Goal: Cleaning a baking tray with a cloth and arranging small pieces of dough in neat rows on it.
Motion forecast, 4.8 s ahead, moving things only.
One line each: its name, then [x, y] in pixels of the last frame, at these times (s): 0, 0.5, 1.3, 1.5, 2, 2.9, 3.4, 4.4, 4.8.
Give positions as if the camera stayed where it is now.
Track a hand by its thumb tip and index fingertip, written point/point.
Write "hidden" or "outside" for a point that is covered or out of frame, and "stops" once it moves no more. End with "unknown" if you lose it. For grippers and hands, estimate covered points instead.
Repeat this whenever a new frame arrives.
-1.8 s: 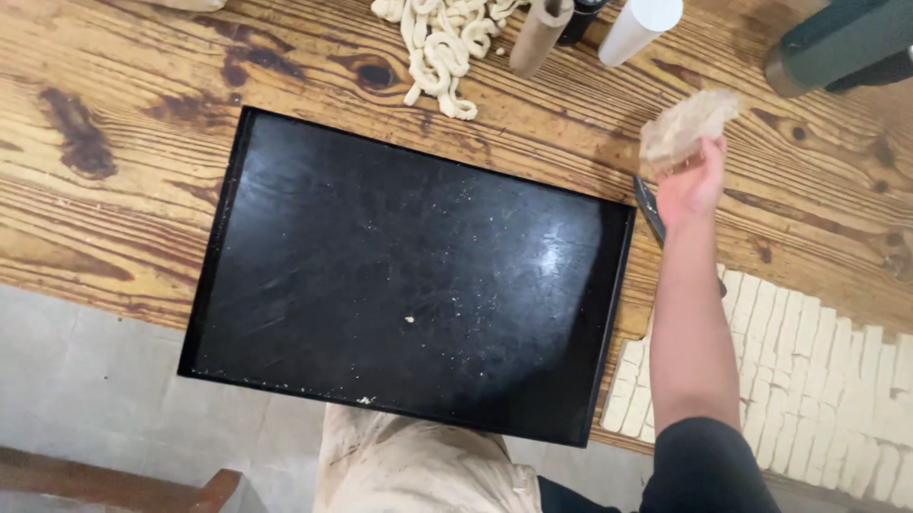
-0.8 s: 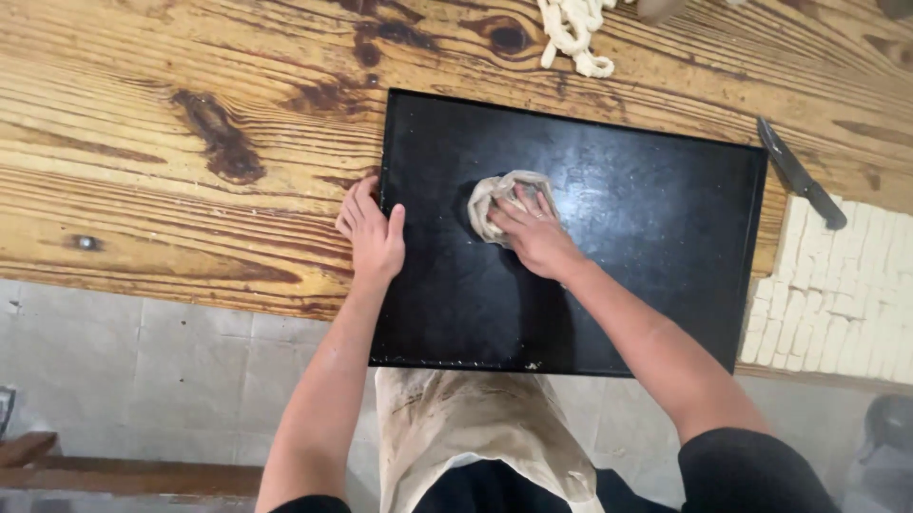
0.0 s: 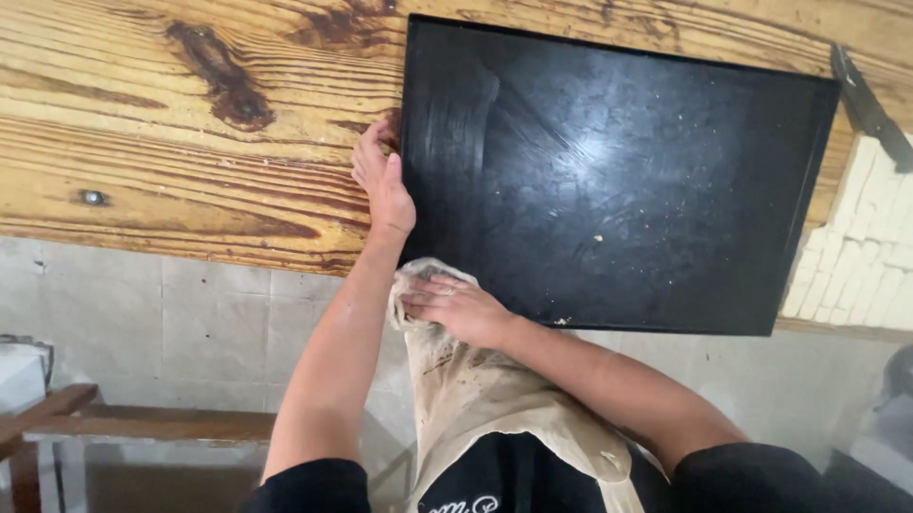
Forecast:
black baking tray: [606, 182] [584, 195] [581, 199] [578, 198] [588, 192] [595, 207] [612, 195] [652, 235] [652, 235]
beige cloth: [428, 292] [723, 304] [533, 100] [431, 162] [749, 238] [778, 286] hidden hidden hidden
left hand: [391, 157]/[383, 124] [416, 157]/[404, 121] [421, 165]/[402, 122] [413, 166]/[399, 124] [420, 163]/[407, 122] [424, 170]/[410, 139] [524, 242]/[523, 218] [804, 326]/[806, 277] [810, 305]/[825, 279]
right hand: [427, 312]/[404, 302] [713, 324]/[697, 306] [526, 129]/[527, 95] [444, 177]/[423, 157] [715, 248]/[734, 227] [783, 280]/[782, 269] outside [840, 289]/[845, 277] [882, 273]/[883, 260]

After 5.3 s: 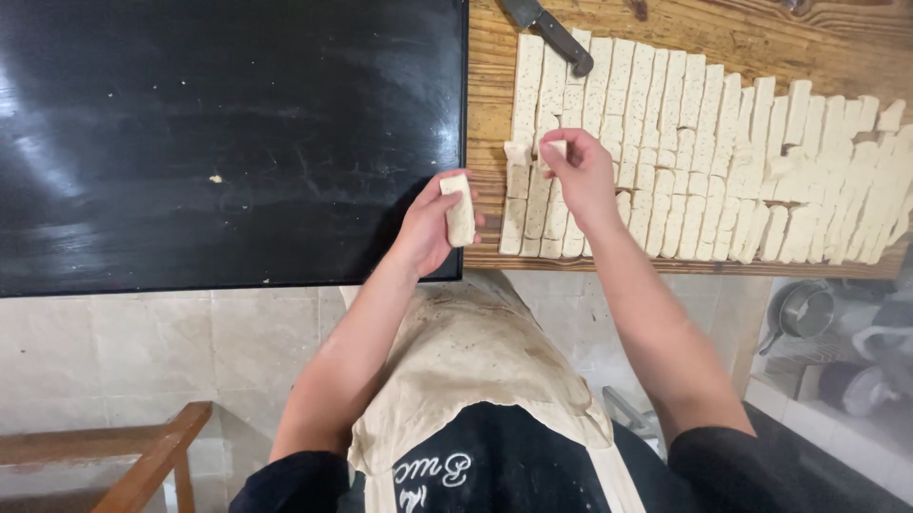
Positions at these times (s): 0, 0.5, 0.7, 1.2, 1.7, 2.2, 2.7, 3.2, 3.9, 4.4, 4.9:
small dough piece: [553, 151] [447, 256] [444, 269] stops
small dough piece: [455, 188] [401, 271] [414, 274] [444, 238] [444, 246] [444, 246] [442, 240] [449, 245] stops
small dough piece: [459, 209] [403, 292] [414, 296] [437, 281] [445, 227] [448, 219] [450, 215] [453, 212] [445, 213] stops
small dough piece: hidden hidden hidden hidden hidden hidden hidden [470, 186] [446, 186] stops
left hand: [460, 198]/[468, 174] [413, 292]/[406, 266] [422, 298]/[414, 274] [441, 291]/[436, 271] [439, 274]/[427, 252] [445, 233]/[430, 211] [404, 213]/[401, 196] [461, 219]/[452, 207] [459, 206]/[426, 161] [499, 158]/[498, 139] [532, 123]/[524, 89]
right hand: [546, 151]/[550, 140] [444, 256]/[447, 244] [440, 268]/[445, 254] [439, 235]/[439, 230] [439, 226]/[438, 219] [450, 201]/[449, 194] [437, 247]/[439, 229] [467, 188]/[469, 172] [492, 134]/[493, 117] [533, 56]/[536, 61] [539, 82]/[542, 71]

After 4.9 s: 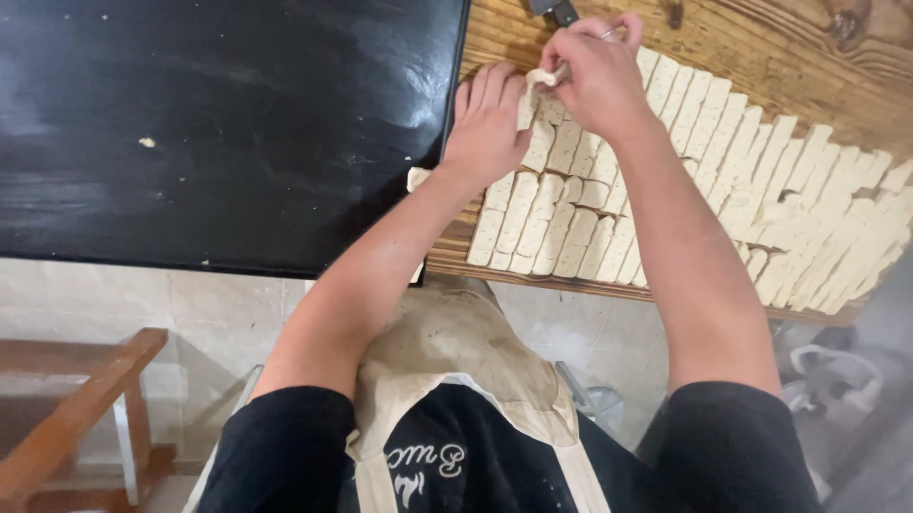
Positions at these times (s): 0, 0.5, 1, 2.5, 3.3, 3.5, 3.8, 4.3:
small dough piece: [542, 77] [590, 67] [440, 117] [419, 153] stops
small dough piece: hidden [567, 91] [376, 199] [425, 118] stops
small dough piece: hidden hidden [377, 232] [443, 72] [430, 85] stops
small dough piece: hidden hidden [378, 262] [349, 130] [439, 35] [433, 47] stops
small dough piece: hidden hidden [386, 284] [387, 162] [435, 101] [464, 29] [451, 19] [451, 19]
small dough piece: hidden [467, 195] [467, 195] [467, 195] [467, 195] [467, 195] [467, 195] [464, 143]
left hand: [523, 128]/[520, 87] [558, 113]/[577, 86] [375, 219]/[378, 177] [344, 133]/[337, 106] [406, 95]/[388, 72] [415, 68]/[393, 31] [373, 91]/[368, 80] [328, 134]/[331, 124]
right hand: [539, 83]/[544, 71] [586, 68]/[577, 61] [431, 120]/[430, 101] [419, 75]/[425, 62] [416, 27]/[418, 5] [425, 12]/outside outside [454, 136]/[460, 128]

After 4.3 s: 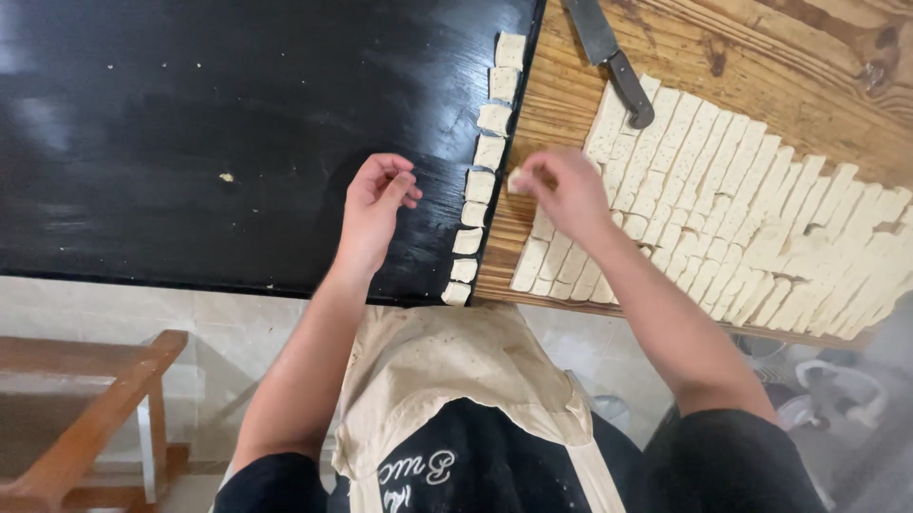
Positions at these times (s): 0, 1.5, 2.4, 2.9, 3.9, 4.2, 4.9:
black-handled knife: [613, 57] [613, 57] [613, 57] [613, 57] [613, 57] [613, 57] [622, 78]
small dough piece: hidden [480, 270] [446, 286] [429, 294] stops
small dough piece: hidden [547, 230] [440, 257] [438, 267] stops
small dough piece: hidden hidden hidden [555, 274] [444, 242] stops
small dough piece: hidden hidden hidden [539, 284] [447, 216] stops
small dough piece: hidden hidden hidden [521, 293] [427, 254] [447, 220] [456, 188]
left hand: [406, 176]/[410, 168] [487, 278]/[487, 266] [489, 310]/[483, 285] [544, 300]/[542, 276] [424, 258]/[420, 244] [434, 248]/[416, 224] [433, 238]/[430, 234]
right hand: [518, 181]/[524, 173] [550, 246]/[552, 232] [530, 266]/[540, 242] [547, 292]/[553, 272] [439, 220]/[448, 200] [440, 225]/[442, 214] [630, 103]/[646, 93]

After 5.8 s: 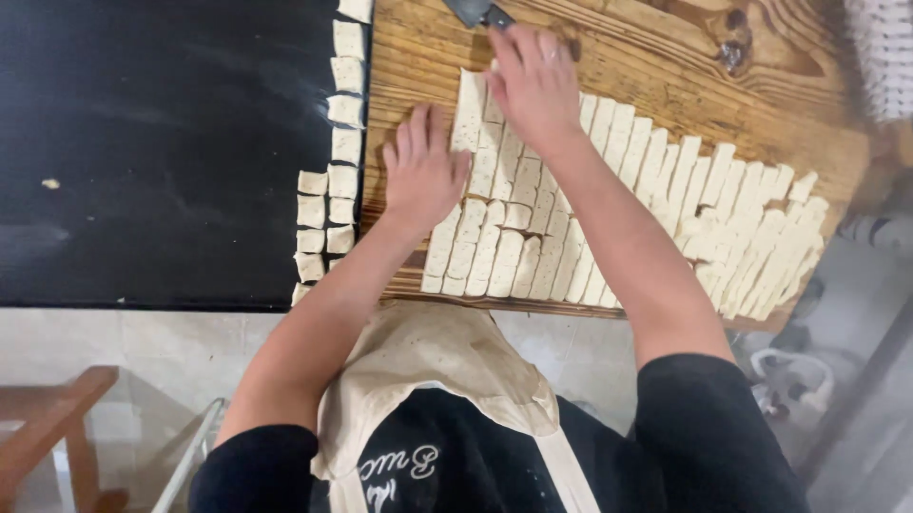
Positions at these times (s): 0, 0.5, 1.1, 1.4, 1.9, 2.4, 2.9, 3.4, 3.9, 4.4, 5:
small dough piece: [472, 86] [514, 104] [316, 141] stops
small dough piece: [468, 113] [495, 121] [300, 206] [309, 175] [312, 103] stops
small dough piece: [464, 138] [479, 140] [291, 233] [299, 200] [297, 147] [316, 62] stops
small dough piece: hidden hidden [435, 157] [435, 157] [435, 157] [444, 166] [452, 174] [308, 10] [293, 11] [293, 11] hidden
small dough piece: hidden hidden hidden hidden hidden hidden [426, 188] [287, 148] outside outside hidden
left hand: [467, 152]/[440, 111] [491, 155]/[480, 135] [294, 226]/[289, 194] [291, 197]/[286, 171] [280, 156]/[264, 140] [313, 206]/[313, 192] [450, 201]/[442, 178] [303, 161]/[303, 140] [287, 77]/[252, 41] [277, 187]/[271, 172] [442, 279]/[430, 231]
right hand: [489, 78]/[496, 38] [500, 123]/[499, 85] [303, 146]/[307, 130] [281, 157]/[279, 140] [279, 131]/[282, 117] [366, 80]/[373, 56] [443, 184]/[455, 161] [312, 15]/outside outside unknown

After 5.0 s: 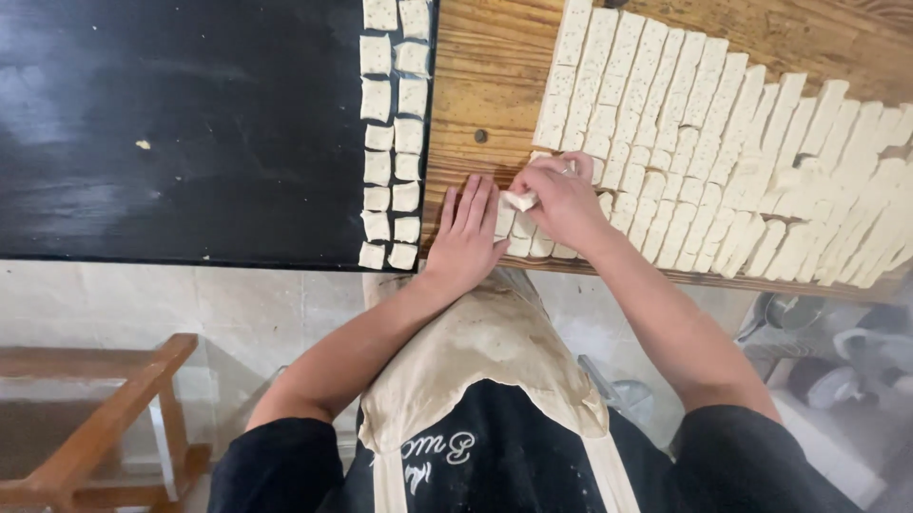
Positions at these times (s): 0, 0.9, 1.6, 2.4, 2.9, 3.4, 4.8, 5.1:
small dough piece: [519, 200] [493, 179] hidden hidden [343, 259] stops
small dough piece: hidden [442, 211] [331, 252] [348, 229] [348, 229] [348, 229] [348, 229] hidden
small dough piece: hidden [421, 222] [320, 273] [337, 209] [346, 203] [346, 203] [346, 203] hidden
small dough piece: hidden [402, 226] [310, 285] [330, 260] [346, 173] stops
small dough piece: hidden hidden hidden hidden hidden hidden [479, 140] [369, 137]
scored dough strip: [561, 83] [561, 83] [561, 83] [561, 83] [561, 83] [561, 83] [445, 173] [349, 215]
left hand: [506, 241]/[495, 190] [426, 234]/[424, 217] [317, 288]/[319, 262] [319, 266]/[318, 247] [307, 240]/[308, 223] [475, 190]/[483, 177] [458, 170]/[443, 135] [335, 223]/[319, 190]
right hand: [517, 207]/[523, 190] [487, 184]/[473, 177] [325, 251]/[317, 235] [323, 214]/[332, 198] [340, 171]/[345, 152] [584, 43]/[591, 6] [490, 128]/[478, 118] [372, 128]/[368, 110]

